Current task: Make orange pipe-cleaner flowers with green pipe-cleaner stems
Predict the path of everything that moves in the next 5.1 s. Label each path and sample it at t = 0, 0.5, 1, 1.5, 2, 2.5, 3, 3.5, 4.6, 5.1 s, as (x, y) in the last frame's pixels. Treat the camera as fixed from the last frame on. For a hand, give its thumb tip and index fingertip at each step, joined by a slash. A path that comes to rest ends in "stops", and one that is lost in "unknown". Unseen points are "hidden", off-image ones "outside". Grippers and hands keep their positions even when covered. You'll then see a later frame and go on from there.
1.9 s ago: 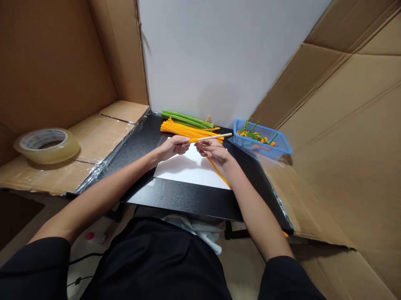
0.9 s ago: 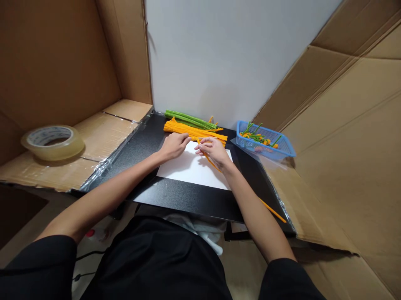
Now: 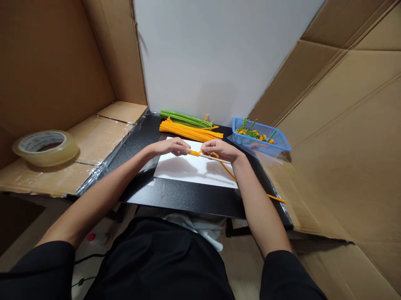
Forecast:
thin wooden stick: (208, 157) (202, 142) (203, 133) (207, 156) (204, 149) (203, 135) (205, 159) (203, 144) (209, 161) (204, 163)
orange pipe cleaner: (222, 165) (214, 154) (212, 159) (225, 164) (197, 147) (206, 157) (215, 157) (212, 151) (198, 158) (199, 160)
left hand: (192, 153)/(179, 153) (190, 143)/(184, 149) (189, 135)/(181, 143) (191, 149)/(177, 151) (189, 145)/(179, 150) (187, 135)/(179, 141) (191, 152)/(178, 153) (188, 143)/(181, 149) (193, 158)/(178, 159) (191, 159)/(181, 161)
right hand: (202, 151)/(203, 154) (197, 143)/(201, 145) (194, 143)/(195, 146) (200, 152)/(202, 154) (199, 146)/(202, 149) (191, 144)/(194, 145) (199, 155)/(199, 154) (200, 146)/(203, 147) (204, 157)/(205, 158) (204, 147)/(207, 149)

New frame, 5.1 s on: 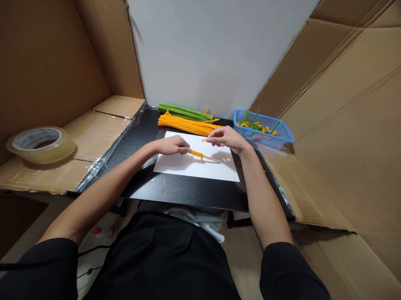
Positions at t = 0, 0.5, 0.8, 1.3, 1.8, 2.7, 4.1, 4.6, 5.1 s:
thin wooden stick: (204, 157) (196, 122) (202, 127) (195, 129) (193, 128) (192, 128) (191, 127) (192, 128) (193, 131)
orange pipe cleaner: (199, 154) (198, 129) (197, 130) (197, 132) (190, 136) (189, 137) (196, 143) (197, 143) (188, 144)
left hand: (190, 153)/(181, 156) (184, 127)/(177, 135) (192, 135)/(187, 144) (194, 136)/(192, 134) (194, 131)/(188, 131) (195, 131)/(189, 131) (194, 132)/(189, 133) (195, 135)/(189, 135) (196, 138)/(191, 135)
right hand: (204, 141)/(207, 142) (202, 128)/(206, 131) (200, 127)/(202, 132) (191, 135)/(193, 140) (195, 131)/(193, 132) (194, 133)/(193, 129) (192, 135)/(193, 133) stops

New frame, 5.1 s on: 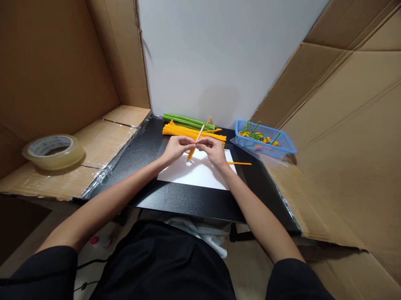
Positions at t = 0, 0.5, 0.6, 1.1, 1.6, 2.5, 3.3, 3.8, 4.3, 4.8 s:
orange pipe cleaner: (192, 152) (190, 154) (190, 155) (189, 155) (189, 155) (204, 160) (207, 159) (188, 157) (209, 164) (205, 158)
left hand: (200, 147)/(195, 144) (198, 149)/(195, 148) (196, 150)/(194, 150) (196, 149)/(193, 149) (198, 150)/(192, 145) (194, 148)/(196, 150) (194, 147)/(196, 152) (191, 150)/(192, 151) (194, 148)/(193, 151) (194, 145)/(194, 140)

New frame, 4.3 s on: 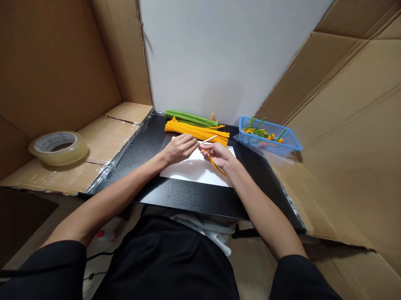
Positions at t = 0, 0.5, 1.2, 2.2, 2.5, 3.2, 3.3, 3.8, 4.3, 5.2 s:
thin wooden stick: (202, 143) (203, 140) stops
orange pipe cleaner: (212, 161) (208, 155) (208, 153) (209, 153) (193, 147) (189, 146) (189, 147) (191, 146) (189, 148) (190, 149)
left hand: (196, 145)/(196, 148) (197, 142)/(197, 136) (199, 141)/(197, 141) (202, 138)/(193, 143) (203, 138)/(193, 145) (201, 140)/(193, 145) (200, 141)/(193, 145) (200, 139)/(195, 144) (198, 141)/(196, 146) (199, 143)/(193, 146)
right hand: (199, 147)/(202, 145) (200, 143)/(200, 144) (198, 140)/(199, 142) (197, 140)/(197, 139) (197, 140)/(197, 140) (197, 141)/(195, 141) (197, 141)/(195, 142) (198, 141)/(196, 140) (197, 142)/(196, 142) (197, 142)/(196, 143)

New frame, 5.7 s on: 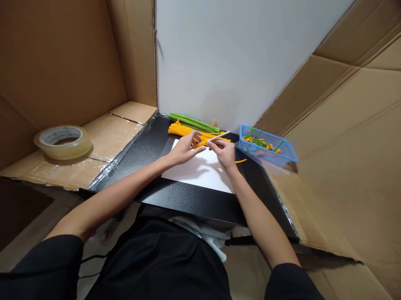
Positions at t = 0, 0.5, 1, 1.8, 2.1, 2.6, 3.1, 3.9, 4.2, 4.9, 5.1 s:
orange pipe cleaner: (202, 143) (205, 142) (204, 142) (212, 153) (212, 155) (213, 155) (214, 155) (207, 142) (214, 154) (211, 141) (210, 141)
left hand: (206, 149)/(204, 139) (202, 150)/(202, 143) (202, 146)/(202, 144) (205, 147)/(203, 142) (202, 147)/(203, 142) (205, 146)/(202, 147) (206, 145)/(203, 150) (207, 144)/(201, 146) (207, 145)/(199, 148) (202, 151)/(201, 140) (197, 143)/(197, 142)

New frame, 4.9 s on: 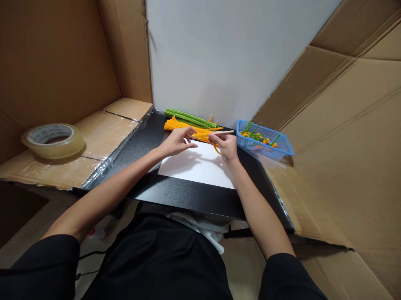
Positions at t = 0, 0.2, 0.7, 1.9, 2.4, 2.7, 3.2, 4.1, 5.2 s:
left hand: (198, 146)/(197, 136) (193, 139)/(193, 138) (197, 137)/(192, 140) (200, 144)/(199, 138) (197, 140)/(198, 139) (197, 140)/(199, 140) (198, 141)/(200, 139) (196, 137)/(197, 140) (202, 140)/(198, 133)
right hand: (208, 135)/(210, 136) (207, 134)/(209, 137) (207, 140)/(207, 133) (204, 138)/(205, 139) (201, 138)/(201, 140) (201, 139)/(201, 140) (200, 139)/(200, 139) (201, 138)/(199, 138) (204, 137)/(205, 137)

